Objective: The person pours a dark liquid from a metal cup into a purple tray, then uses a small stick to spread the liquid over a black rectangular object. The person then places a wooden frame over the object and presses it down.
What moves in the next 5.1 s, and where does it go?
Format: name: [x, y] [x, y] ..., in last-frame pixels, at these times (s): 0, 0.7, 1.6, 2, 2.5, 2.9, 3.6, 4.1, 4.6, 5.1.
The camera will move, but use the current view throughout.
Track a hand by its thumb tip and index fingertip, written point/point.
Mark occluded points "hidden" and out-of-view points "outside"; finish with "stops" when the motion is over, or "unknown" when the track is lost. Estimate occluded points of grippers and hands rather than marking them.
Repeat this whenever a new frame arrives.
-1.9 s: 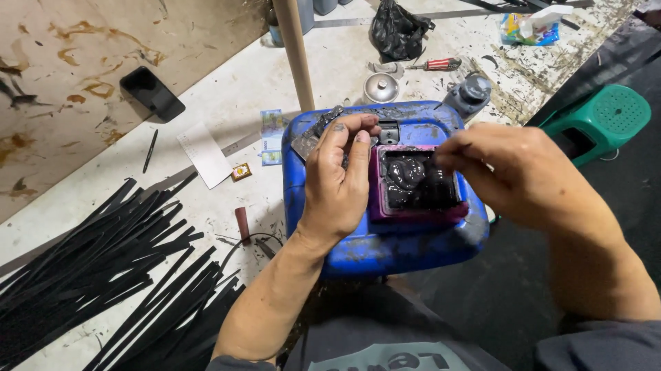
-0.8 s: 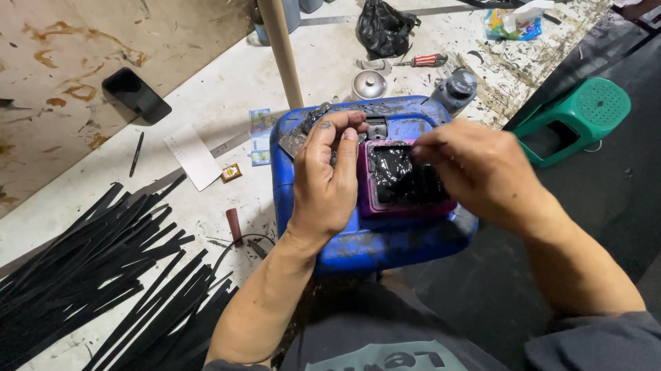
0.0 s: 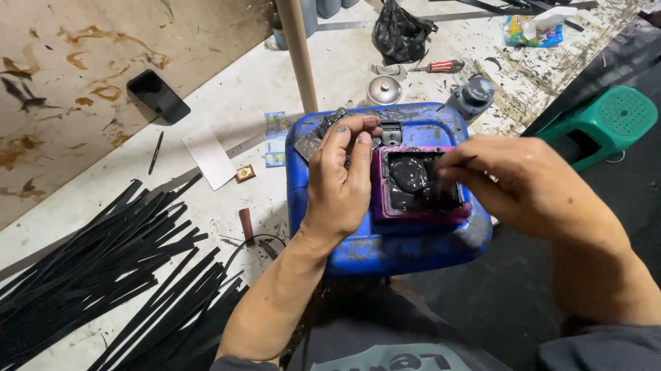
thin metal stirring stick: [444, 170] [422, 159] [431, 152] [416, 180] [436, 192] [446, 184] [433, 151] [425, 189] [420, 152] [438, 180]
right hand: [453, 177]/[443, 172] [431, 159]/[424, 159] [438, 153]/[430, 151] [428, 178]/[418, 187] [453, 195]/[444, 197] [449, 183]/[451, 187] [435, 149]/[435, 149] [433, 189]/[429, 196] [427, 152]/[421, 149] [448, 182]/[439, 188]

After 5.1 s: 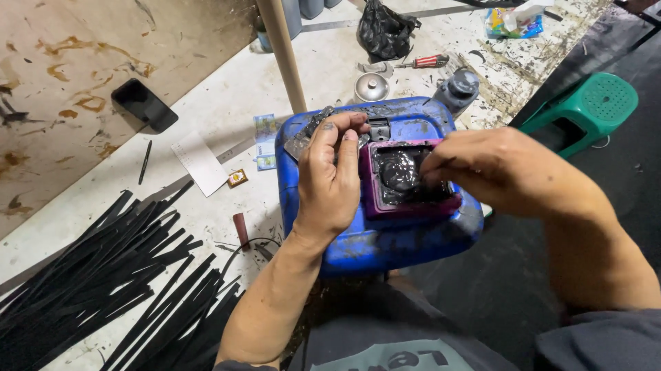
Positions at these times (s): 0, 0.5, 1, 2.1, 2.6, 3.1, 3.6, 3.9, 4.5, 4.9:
thin metal stirring stick: [427, 173] [399, 153] [422, 152] [432, 148] [433, 178] [439, 181] [434, 163] [430, 173] [419, 190] [425, 186]
right hand: [436, 175]/[428, 181] [411, 153]/[401, 159] [425, 156]/[424, 156] [436, 142]/[443, 152] [445, 176]/[437, 184] [457, 177]/[442, 184] [434, 165]/[436, 163] [445, 173]/[433, 179] [434, 177]/[425, 189] [447, 179]/[431, 187]

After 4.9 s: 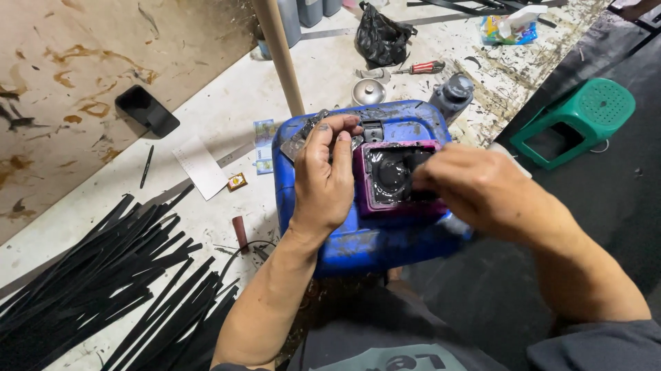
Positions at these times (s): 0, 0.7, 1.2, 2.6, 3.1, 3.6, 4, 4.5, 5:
thin metal stirring stick: [416, 184] [415, 166] [412, 153] [435, 145] [454, 145] [466, 167] [451, 171] [445, 177] [446, 207]
right hand: [437, 177]/[423, 186] [415, 162]/[414, 172] [413, 155]/[420, 162] [438, 140]/[438, 147] [465, 135]/[463, 148] [493, 168]/[482, 171] [474, 172]/[459, 175] [464, 184]/[455, 181] [463, 223]/[452, 211]

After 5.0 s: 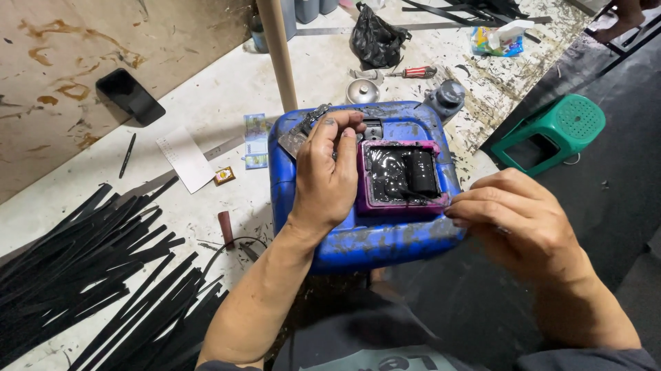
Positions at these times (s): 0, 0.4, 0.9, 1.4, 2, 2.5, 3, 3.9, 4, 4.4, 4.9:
thin metal stirring stick: [446, 206] [436, 210] [431, 189] [443, 211] [437, 180] [454, 175] [450, 217] [440, 191] [440, 209] [449, 230] [436, 195]
right hand: [463, 222]/[451, 210] [454, 224]/[440, 215] [446, 198]/[434, 195] [462, 224]/[449, 214] [460, 192]/[443, 183] [484, 185]/[462, 184] [480, 242]/[455, 226] [471, 210]/[445, 194] [478, 236]/[448, 215] [484, 263]/[455, 240] [466, 220]/[438, 206]

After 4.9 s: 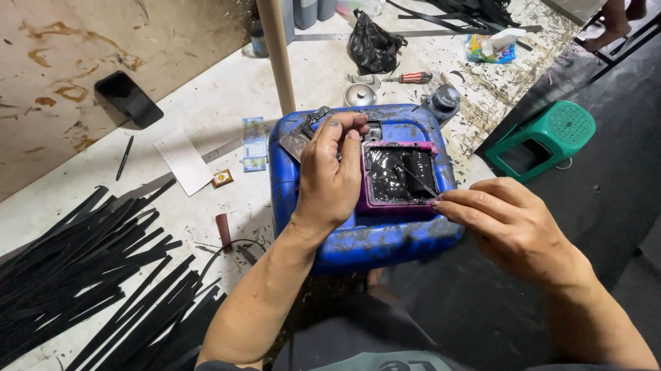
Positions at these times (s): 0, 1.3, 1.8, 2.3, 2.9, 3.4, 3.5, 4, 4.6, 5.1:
thin metal stirring stick: [435, 195] [439, 189] [446, 224] [444, 217] [441, 197] [467, 176] [474, 160] [407, 104] [392, 109] [391, 110]
left hand: [353, 132]/[365, 122] [353, 132]/[366, 121] [352, 132]/[365, 122] [352, 132]/[365, 122] [351, 131]/[366, 120] [354, 132]/[367, 122] [353, 132]/[366, 121] [350, 121]/[361, 110] [347, 117]/[355, 105] [340, 115]/[343, 100]
right hand: [465, 219]/[437, 205] [468, 209]/[447, 196] [475, 251]/[457, 235] [476, 249]/[453, 228] [472, 226]/[449, 208] [490, 190]/[485, 185] [500, 176]/[498, 168] [462, 142]/[418, 117] [445, 169]/[403, 123] [476, 140]/[419, 111]

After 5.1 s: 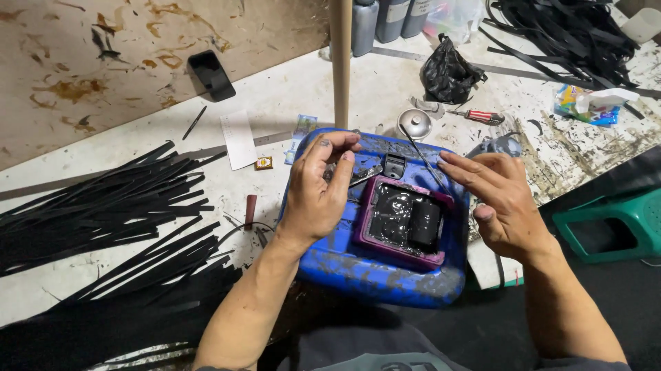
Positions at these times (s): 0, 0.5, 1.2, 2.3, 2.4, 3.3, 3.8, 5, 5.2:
brown U-shaped cover frame: [333, 171] [333, 171] [332, 167] [379, 209] [382, 212] [388, 222] [392, 217] stops
left hand: [350, 153]/[358, 139] [315, 158]/[303, 135] [326, 171]/[307, 150] [342, 244]/[342, 246] [342, 245]/[344, 245] [375, 263]/[376, 190] [388, 253]/[368, 198] [391, 254]/[368, 208] [391, 253]/[367, 209]
right hand: [480, 217]/[440, 167] [446, 213]/[421, 168] [425, 212]/[418, 177] [426, 280]/[444, 187] [427, 279]/[443, 191] [427, 277]/[451, 204] [418, 265]/[430, 263] [434, 263]/[438, 267] [447, 290]/[446, 310]

